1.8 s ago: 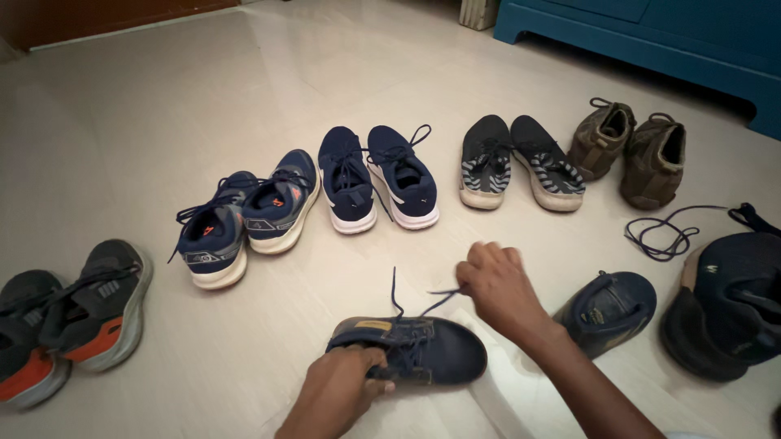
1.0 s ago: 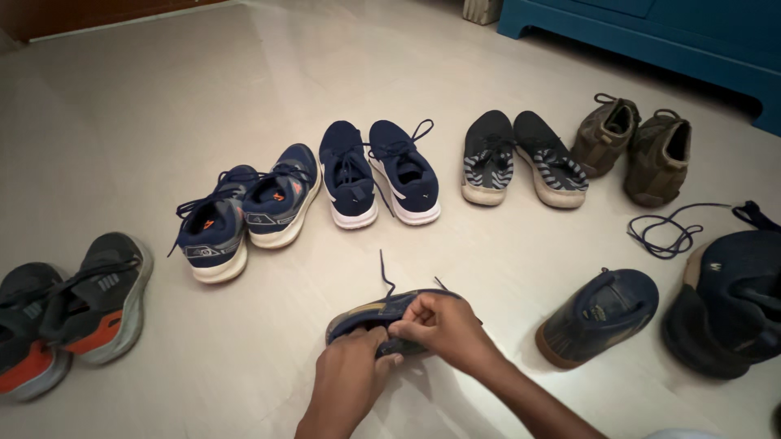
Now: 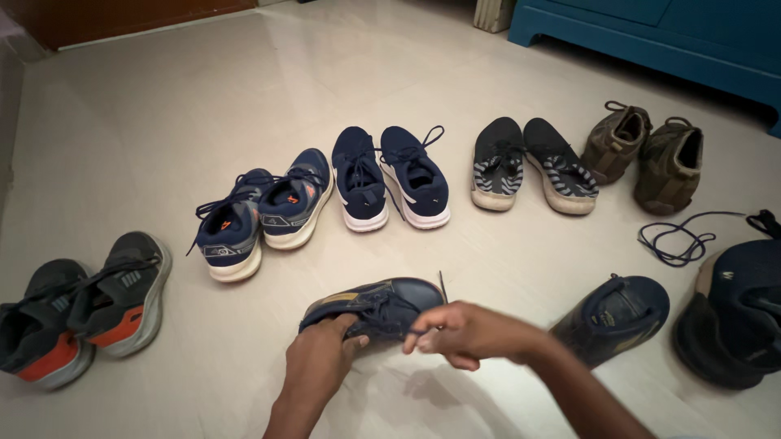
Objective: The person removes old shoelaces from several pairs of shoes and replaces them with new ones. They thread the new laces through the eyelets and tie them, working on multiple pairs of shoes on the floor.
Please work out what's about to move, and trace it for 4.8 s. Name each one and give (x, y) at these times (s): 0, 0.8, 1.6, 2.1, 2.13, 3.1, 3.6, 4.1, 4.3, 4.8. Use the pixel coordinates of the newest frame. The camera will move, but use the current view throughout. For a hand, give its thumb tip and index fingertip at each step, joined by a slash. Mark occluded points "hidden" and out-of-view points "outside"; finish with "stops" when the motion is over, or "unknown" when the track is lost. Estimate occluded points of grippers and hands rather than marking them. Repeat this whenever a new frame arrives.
navy leather shoe with gum sole: (372, 311) (394, 315) (382, 320) (388, 328) (389, 327) (382, 315) (402, 337) (404, 337) (400, 334) (390, 327)
navy shoelace: (393, 317) (412, 308) (398, 296) (411, 308) (412, 309) (457, 309) (440, 297) (431, 294) (431, 289) (416, 288)
left hand: (363, 339)/(350, 321) (399, 355)/(390, 328) (363, 339)/(352, 327) (384, 349)/(369, 328) (385, 349)/(368, 325) (381, 360)/(379, 329) (376, 373)/(372, 354) (381, 362)/(379, 347) (386, 360)/(384, 338) (384, 341)/(384, 310)
right hand: (427, 349)/(422, 362) (407, 328)/(415, 329) (474, 261)/(458, 253) (433, 297)/(431, 281) (432, 303)/(429, 290) (409, 336)/(391, 332) (479, 251)/(479, 266) (479, 288)/(503, 268) (424, 315)/(439, 315) (414, 331)/(415, 328)

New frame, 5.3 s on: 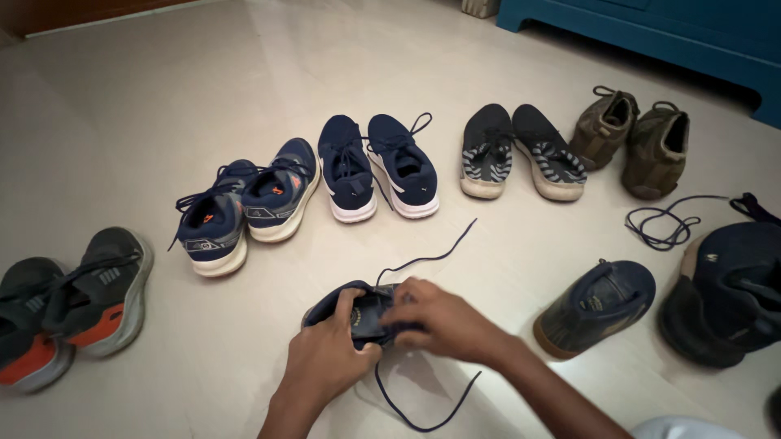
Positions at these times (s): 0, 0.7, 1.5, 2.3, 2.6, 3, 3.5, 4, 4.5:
navy leather shoe with gum sole: (369, 315) (382, 318) (361, 316) (379, 305) (387, 326) (376, 315) (386, 317) (381, 312) (355, 319)
navy shoelace: (388, 280) (427, 278) (427, 272) (427, 264) (425, 273) (415, 297) (430, 289) (429, 266) (514, 223)
left hand: (371, 349)/(354, 293) (375, 354)/(357, 292) (377, 350)/(348, 286) (375, 345)/(345, 281) (381, 367)/(364, 294) (384, 359)/(367, 281) (385, 360)/(365, 280) (380, 358)/(352, 274) (351, 339)/(327, 281)
right hand: (407, 341)/(401, 330) (479, 248)/(491, 244) (377, 314)/(391, 303) (530, 232)/(488, 222) (451, 263)/(441, 244) (419, 364)/(418, 368) (431, 277)/(435, 269) (453, 244)/(452, 248) (619, 94)/(615, 100)

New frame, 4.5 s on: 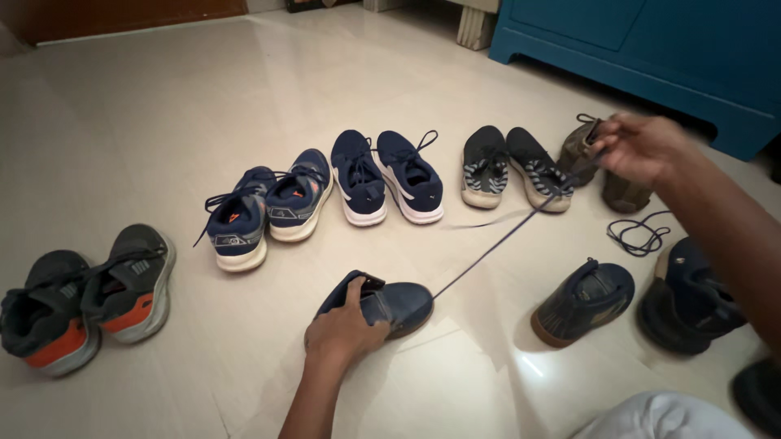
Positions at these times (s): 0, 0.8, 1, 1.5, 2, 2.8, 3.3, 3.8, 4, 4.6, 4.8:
navy leather shoe with gum sole: (376, 311) (372, 316) (362, 322) (466, 268) (518, 262) (535, 261) (531, 256) stops
navy shoelace: (519, 226) (531, 270) (515, 253) (591, 209) (606, 226) (597, 234) stops
olive brown shoe: (582, 149) (582, 149) (582, 149) (582, 149) (582, 149) (582, 149) (582, 149) (609, 146) (607, 147) (474, 189) (420, 255)
olive shoelace: (586, 118) (586, 118) (586, 118) (586, 118) (586, 118) (586, 118) (586, 118) (586, 118) (598, 127) (480, 172) (412, 250)
left hand: (378, 325)/(353, 275) (381, 344)/(356, 299) (363, 346)/(356, 315) (463, 279)/(474, 259) (539, 266)/(543, 246) (565, 257)/(560, 239) (521, 192)/(515, 183) (603, 165)/(602, 158) (604, 156)/(599, 146) (430, 219)/(441, 198) (332, 279)/(333, 261)
right hand: (606, 117)/(604, 122) (462, 286)/(462, 284) (511, 228)/(508, 227) (601, 182)/(594, 187) (614, 211)/(609, 209) (634, 213)/(632, 202) (614, 213)/(613, 204) (611, 228)/(609, 209) (615, 225)/(616, 209) (545, 187)/(561, 156) (441, 270)/(435, 267)

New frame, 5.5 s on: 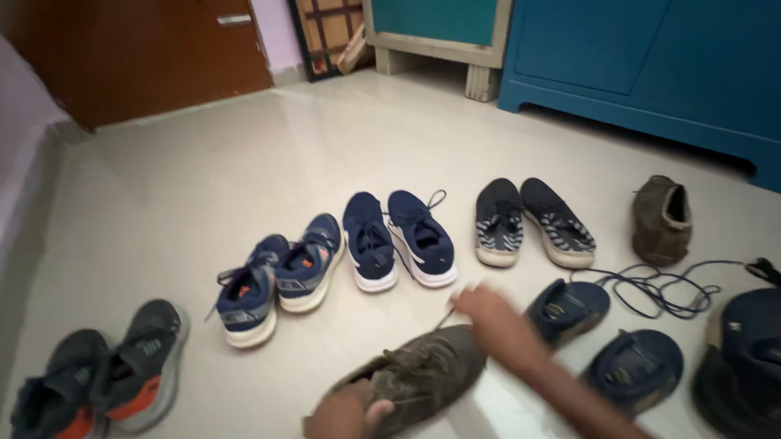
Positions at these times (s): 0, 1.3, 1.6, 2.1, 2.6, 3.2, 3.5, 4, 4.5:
olive brown shoe: (409, 382) (399, 393) (393, 397) (399, 397) (400, 393) (400, 401) stops
olive shoelace: (421, 354) (409, 372) (420, 358) (421, 366) (416, 369) (411, 376) (409, 372) (413, 373) (415, 394)
left hand: (389, 404)/(369, 392) (384, 378)/(363, 411) (382, 381)/(362, 407) (382, 385)/(355, 421) (373, 393)/(369, 397) (371, 382)/(359, 395) (375, 388)/(379, 371) (387, 388)/(385, 370) (383, 388)/(376, 374)
right hand: (466, 314)/(456, 305) (414, 384)/(413, 393) (453, 353)/(435, 356) (473, 337)/(466, 345) (416, 365)/(411, 357) (402, 384)/(412, 388) (408, 390)/(410, 387) (435, 360)/(413, 381) (444, 435)/outside

